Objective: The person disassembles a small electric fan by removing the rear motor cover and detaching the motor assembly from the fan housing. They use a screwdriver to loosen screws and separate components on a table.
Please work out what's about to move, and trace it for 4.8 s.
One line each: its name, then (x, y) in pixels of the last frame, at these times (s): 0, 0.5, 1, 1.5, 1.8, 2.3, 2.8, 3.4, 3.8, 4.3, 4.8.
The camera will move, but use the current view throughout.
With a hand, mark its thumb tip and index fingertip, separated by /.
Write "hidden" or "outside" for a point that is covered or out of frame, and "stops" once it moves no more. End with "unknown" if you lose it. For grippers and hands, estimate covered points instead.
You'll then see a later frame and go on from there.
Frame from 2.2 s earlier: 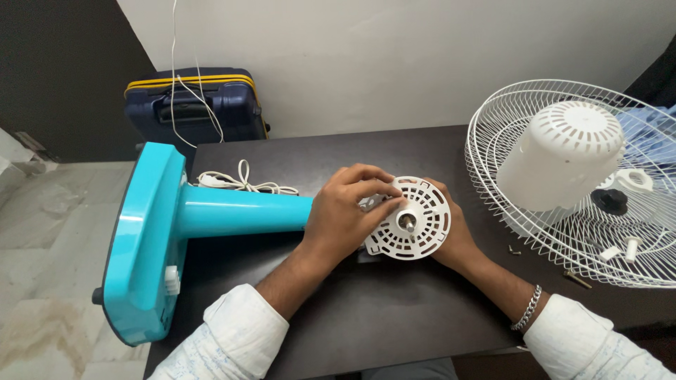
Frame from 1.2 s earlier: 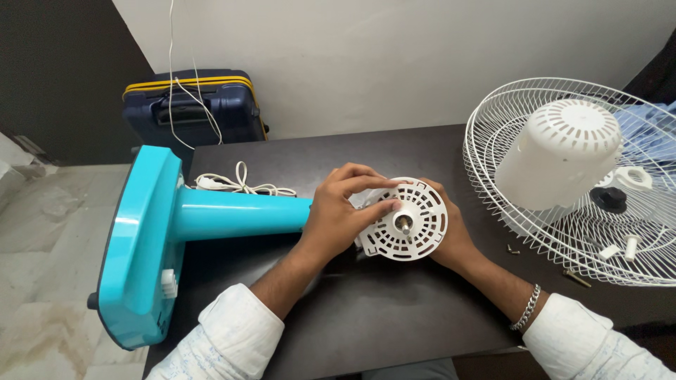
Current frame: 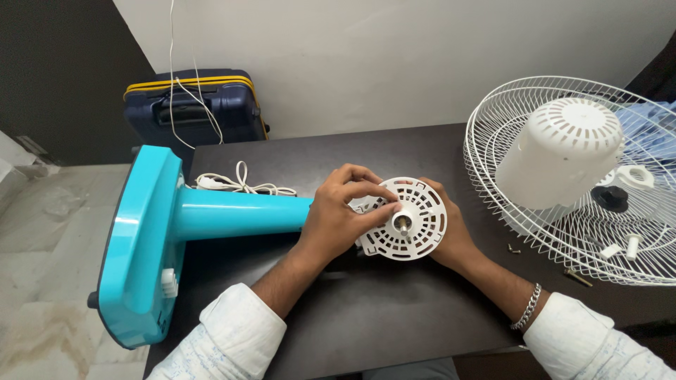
yellow-handled screwdriver: hidden hidden hidden hidden hidden hidden hidden hidden hidden (521, 204) (472, 232)
left hand: (398, 210)/(391, 197) (399, 209)/(392, 194) (398, 207)/(392, 191) (396, 207)/(395, 192) (397, 206)/(390, 185) (397, 207)/(396, 192) (399, 201)/(410, 177) (387, 259)/(377, 175) (381, 257)/(380, 174) (381, 259)/(382, 172) (387, 262)/(389, 176)
right hand: (396, 231)/(414, 183) (396, 232)/(413, 184) (396, 230)/(413, 185) (396, 231)/(414, 184) (395, 231)/(414, 184) (397, 231)/(414, 183) (397, 229)/(413, 182) (398, 233)/(414, 182) (414, 236)/(439, 165) (531, 179)/(513, 180) (453, 222)/(466, 220)

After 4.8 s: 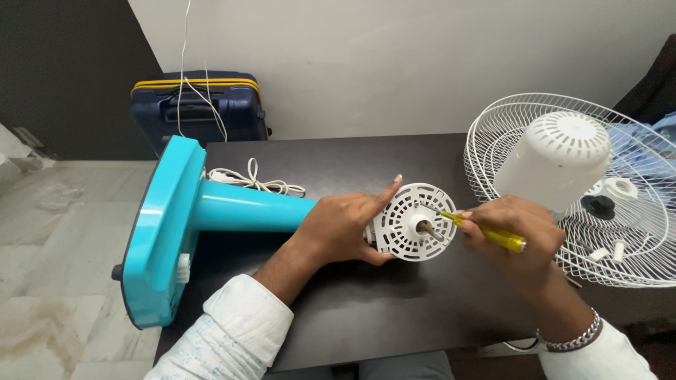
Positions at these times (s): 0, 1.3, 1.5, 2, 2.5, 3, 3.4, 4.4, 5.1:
yellow-handled screwdriver: (477, 227) (457, 228) (453, 216) (436, 205) (429, 204) (429, 205) (436, 207) (445, 216) (421, 217)
right hand: (460, 217)/(473, 216) (442, 227)/(454, 217) (434, 217)/(449, 212) (445, 217)/(446, 201) (430, 222)/(437, 206) (432, 222)/(436, 206) (441, 212)/(438, 187) (441, 220)/(450, 188) (422, 227)/(425, 210)

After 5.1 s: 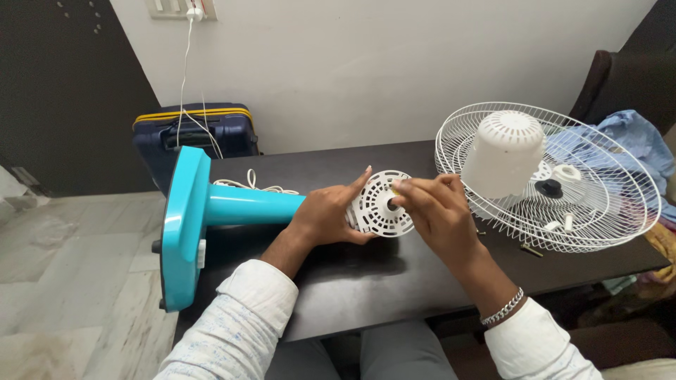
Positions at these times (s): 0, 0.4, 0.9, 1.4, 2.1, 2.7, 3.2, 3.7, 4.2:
yellow-handled screwdriver: (394, 189) (392, 192) (393, 188) (398, 191) (393, 186) (459, 175) (429, 230) stops
left hand: (371, 236)/(369, 165) (370, 236)/(368, 164) (369, 235)/(369, 165) (369, 234)/(368, 165) (369, 235)/(366, 163) (367, 237)/(368, 167) (365, 236)/(369, 168) (367, 238)/(369, 170) (370, 234)/(360, 177)
right hand: (397, 201)/(396, 184) (390, 210)/(393, 196) (391, 201)/(394, 187) (397, 201)/(400, 185) (398, 203)/(397, 193) (454, 194)/(477, 190) (443, 244)/(450, 233) (488, 241)/(490, 230) (484, 243)/(491, 240)

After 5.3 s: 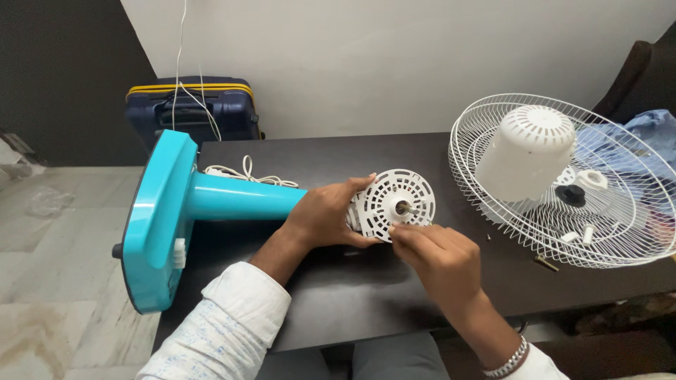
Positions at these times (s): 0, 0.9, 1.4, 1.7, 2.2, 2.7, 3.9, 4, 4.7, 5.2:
yellow-handled screwdriver: (434, 238) (434, 238) (434, 238) (434, 238) (434, 238) (434, 238) (434, 238) (434, 238) (474, 236) (431, 241)
small metal screw: (392, 224) (381, 211) hidden hidden hidden (378, 209) stops
right hand: (395, 241)/(397, 232) (389, 224)/(385, 214) (393, 220)/(393, 214) (394, 217)/(394, 213) (395, 228)/(395, 216) (383, 221)/(384, 210) (464, 235)/(476, 226) (444, 252)/(452, 219) (487, 257)/(484, 231) (432, 253)/(439, 230)

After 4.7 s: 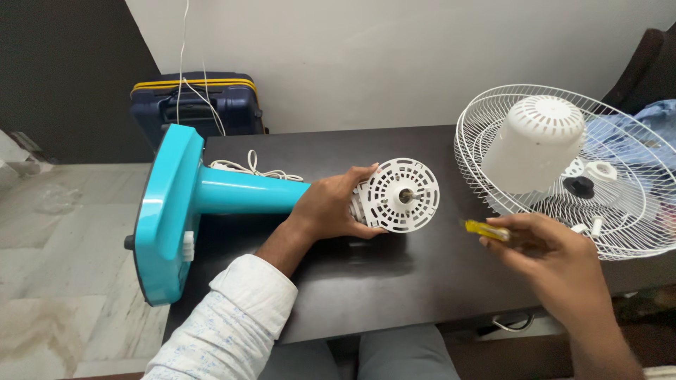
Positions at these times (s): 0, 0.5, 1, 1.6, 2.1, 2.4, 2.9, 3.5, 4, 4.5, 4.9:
yellow-handled screwdriver: (481, 228) (437, 232) (421, 230) (421, 227) (417, 225) (418, 224) (414, 217) (390, 211) (411, 200) (399, 216) (398, 203)
right hand: (494, 248)/(491, 223) (439, 244)/(446, 221) (412, 234)/(423, 220) (413, 230)/(421, 216) (411, 228)/(418, 214) (412, 230)/(419, 214) (406, 224)/(417, 201) (387, 219)/(375, 196) (401, 215)/(397, 202) (396, 240)/(400, 220) (400, 220)/(401, 202)

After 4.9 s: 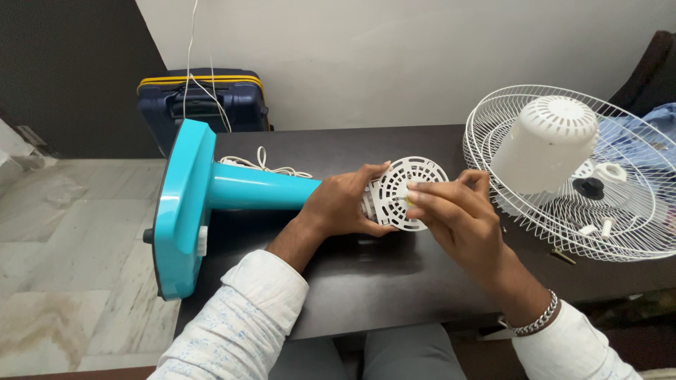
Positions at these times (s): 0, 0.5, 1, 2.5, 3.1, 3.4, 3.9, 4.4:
right hand: (411, 216)/(414, 199) (410, 199)/(410, 179) (404, 220)/(410, 199) (419, 231)/(416, 217) (421, 223)/(420, 207) (423, 207)/(427, 191) (427, 212)/(424, 193) (418, 210)/(415, 198)

